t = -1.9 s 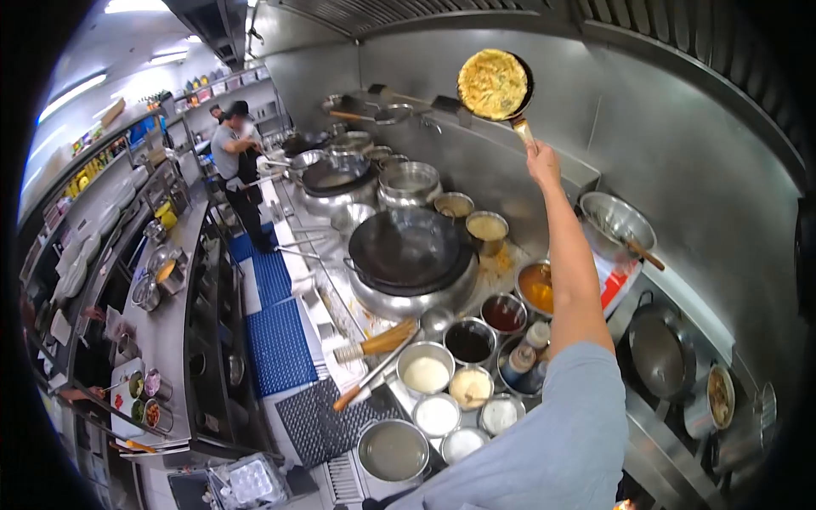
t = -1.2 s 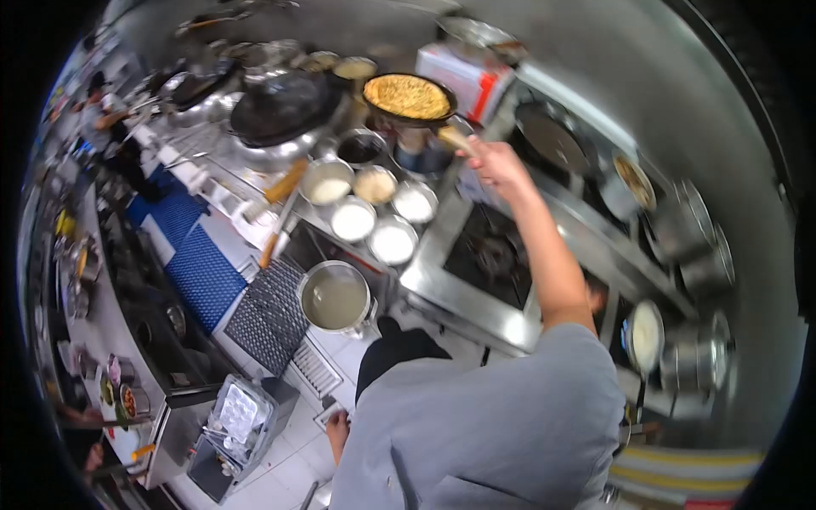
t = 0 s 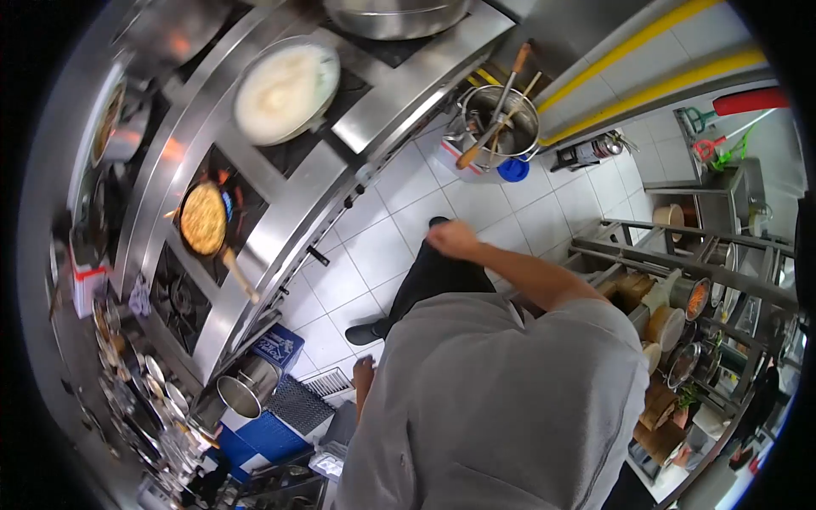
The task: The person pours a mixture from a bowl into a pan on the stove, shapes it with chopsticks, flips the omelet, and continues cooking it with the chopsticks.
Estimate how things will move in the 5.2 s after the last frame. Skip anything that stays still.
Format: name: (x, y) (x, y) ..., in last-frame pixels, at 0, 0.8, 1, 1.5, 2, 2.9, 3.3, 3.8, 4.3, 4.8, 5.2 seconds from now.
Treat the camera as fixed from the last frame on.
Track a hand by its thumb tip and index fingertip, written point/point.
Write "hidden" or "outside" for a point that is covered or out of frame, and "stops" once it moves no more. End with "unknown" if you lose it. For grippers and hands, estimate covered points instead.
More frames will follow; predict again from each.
long wooden chopstick: hidden hidden hidden hidden (382, 226) (262, 260) (263, 256) (265, 258) (264, 261) (261, 259) (256, 242)
long wooden chopstick: hidden hidden hidden hidden (393, 211) (261, 259) (262, 255) (264, 257) (264, 260) (261, 258) (244, 233)
left hand: (376, 358)/(371, 354) (402, 363)/(396, 367) (398, 362)/(395, 367) (287, 280)/(290, 282) (282, 270)/(282, 270) (272, 275)/(274, 278) (274, 273)/(273, 278) (274, 276)/(271, 281) (275, 273)/(272, 280) (274, 274)/(272, 281) (254, 309)/(258, 304)
right hand: (426, 239)/(433, 239) (539, 112)/(536, 103) (533, 105)/(531, 92) (573, 98)/(576, 96) (463, 280)/(466, 274) (295, 273)/(302, 273) (299, 273)/(306, 271) (300, 276)/(307, 275) (298, 280)/(305, 279) (295, 279)/(302, 279) (296, 269)/(299, 267)

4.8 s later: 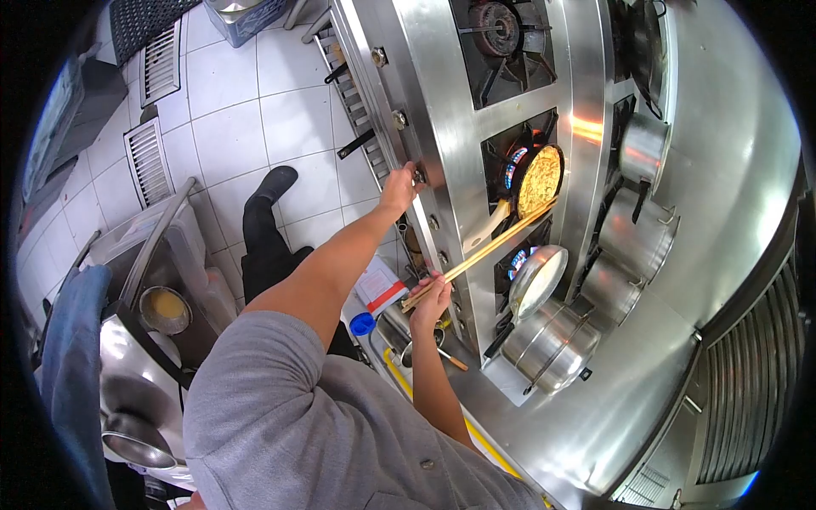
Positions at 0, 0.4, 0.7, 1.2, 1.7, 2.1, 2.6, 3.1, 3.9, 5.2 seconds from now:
round golden omelet: (541, 182) (541, 182) (548, 185) (593, 249) (590, 251) (587, 240) (586, 243) (588, 249) (592, 270) (582, 262)
long wooden chopstick: (479, 251) (496, 260) (528, 283) (574, 248) (578, 213) (549, 192) (554, 197) (554, 208) (577, 234) (571, 215)
long wooden chopstick: (482, 255) (512, 261) (536, 288) (573, 256) (546, 272) (557, 280) (544, 280) (554, 293) (551, 307) (551, 311)
left hand: (422, 185)/(413, 171) (450, 221)/(443, 215) (492, 237)/(485, 225) (526, 298)/(516, 295) (555, 216)/(557, 194) (530, 189)/(524, 176) (540, 196)/(528, 184) (550, 209)/(537, 197) (569, 235)/(557, 219) (569, 212)/(563, 194)
right hand: (443, 277)/(433, 273) (458, 295)/(453, 289) (483, 320)/(479, 315) (510, 306)/(509, 289) (524, 305)/(538, 285) (537, 314)/(545, 297) (536, 306)/(543, 285) (544, 322)/(548, 305) (541, 334)/(545, 318) (543, 328)/(539, 322)

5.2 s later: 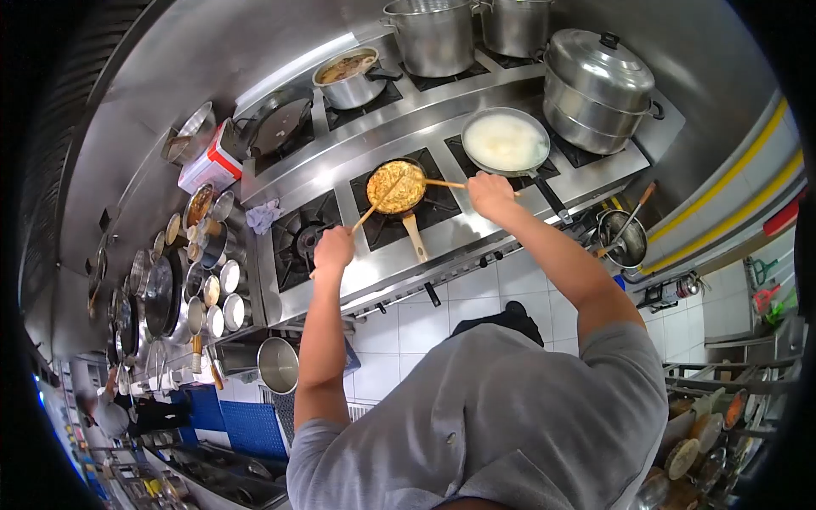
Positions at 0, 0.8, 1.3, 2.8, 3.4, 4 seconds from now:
long wooden chopstick: (360, 222) (356, 232) (353, 225) (345, 240) (371, 236) (614, 246)
long wooden chopstick: (459, 186) (443, 192) (453, 185) (449, 198) (469, 184) (661, 268)
left hand: (350, 235)/(347, 236) (350, 247)/(349, 250) (346, 237)/(344, 242) (337, 250)/(335, 253) (366, 242)/(363, 244) (596, 263)/(601, 252)
right hand: (479, 189)/(479, 189) (464, 197)/(452, 192) (473, 188)/(467, 186) (468, 193)/(456, 193) (484, 186)/(481, 187) (659, 281)/(660, 271)

